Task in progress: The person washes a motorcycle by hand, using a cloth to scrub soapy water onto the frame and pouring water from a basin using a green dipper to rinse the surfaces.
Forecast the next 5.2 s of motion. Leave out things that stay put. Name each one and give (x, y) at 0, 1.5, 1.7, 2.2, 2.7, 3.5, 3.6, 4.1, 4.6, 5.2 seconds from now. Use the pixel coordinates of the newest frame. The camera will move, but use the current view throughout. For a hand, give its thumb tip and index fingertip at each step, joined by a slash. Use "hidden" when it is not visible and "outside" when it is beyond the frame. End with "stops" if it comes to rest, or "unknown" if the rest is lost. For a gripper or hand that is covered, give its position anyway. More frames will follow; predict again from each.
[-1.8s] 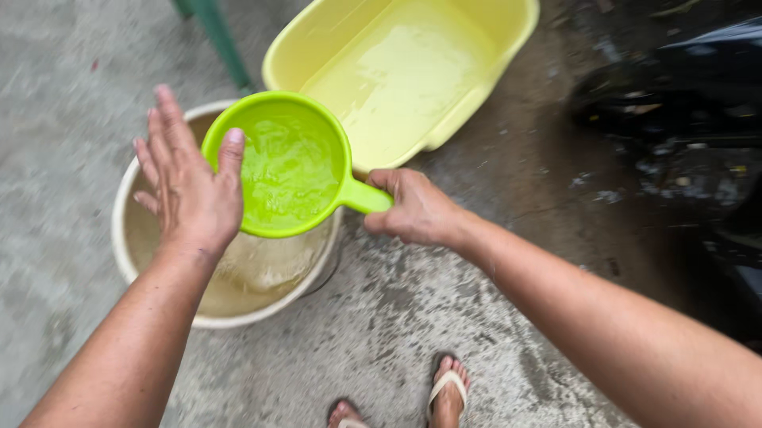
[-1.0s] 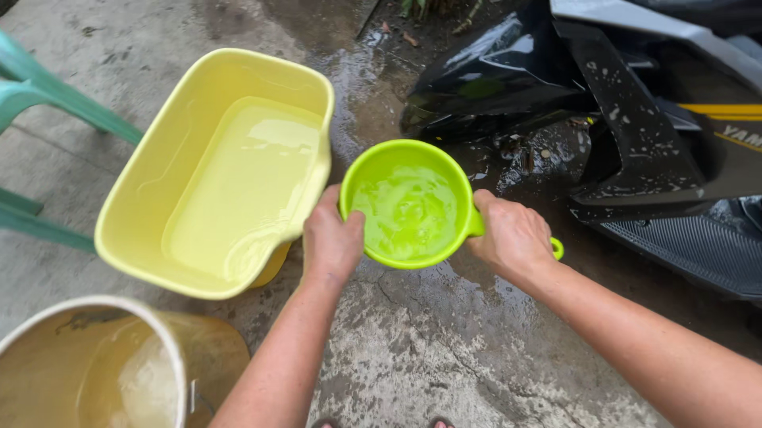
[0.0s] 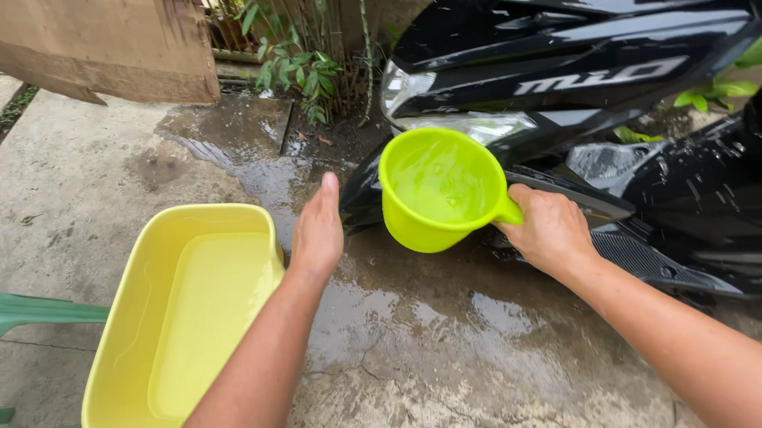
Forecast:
green plastic water dipper: (441, 188) (545, 271) (541, 272) (425, 255) (375, 191) outside outside outside outside outside
left hand: (327, 177)/(326, 186) (399, 201)/(389, 207) (383, 203)/(374, 204) (332, 188)/(329, 192) (294, 129)/(299, 142) (419, 102)/(404, 84) (449, 102)/(434, 59) (521, 37)/(509, 20) (506, 42)/(501, 13) (543, 32)/(541, 30)
right hand: (493, 221)/(514, 210) (601, 301)/(614, 289) (603, 301)/(617, 287) (482, 266)/(500, 254) (419, 221)/(436, 210) (384, 6)/outside outside outside outside outside

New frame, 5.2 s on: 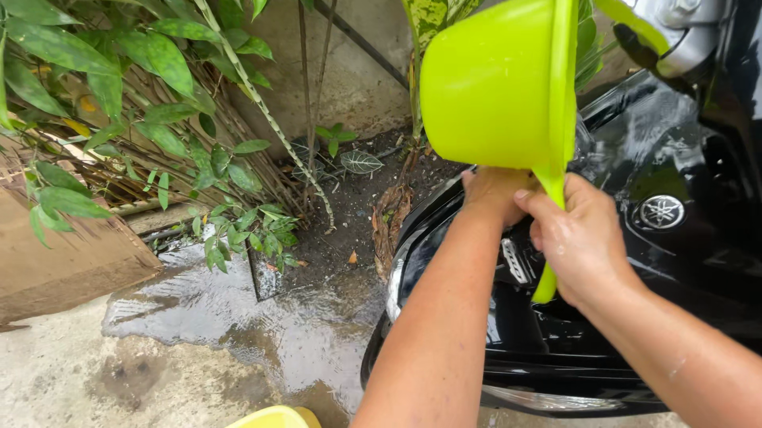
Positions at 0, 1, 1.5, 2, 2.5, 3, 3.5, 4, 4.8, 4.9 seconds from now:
green plastic water dipper: (506, 89) (457, 203) (447, 277) (574, 350) outside outside outside outside outside outside
left hand: (546, 180)/(533, 160) (446, 270)/(430, 239) (398, 321)/(386, 327) (398, 332)/(385, 338) (570, 361)/(547, 335) outside outside outside outside outside
right hand: (519, 194)/(528, 199) (531, 291)/(554, 260) (521, 363)/(541, 346) outside outside outside outside outside outside outside

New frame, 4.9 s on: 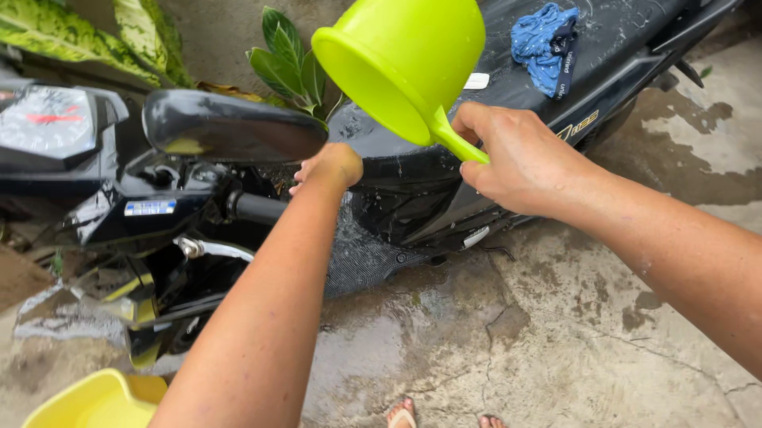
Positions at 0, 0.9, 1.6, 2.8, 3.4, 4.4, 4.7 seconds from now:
green plastic water dipper: (405, 62) (415, 125) outside outside outside outside outside
left hand: (348, 164)/(325, 152) (294, 227)/(296, 231) outside/(43, 406) outside outside outside outside
right hand: (467, 165)/(464, 136) (441, 234)/(458, 207) outside outside outside outside outside

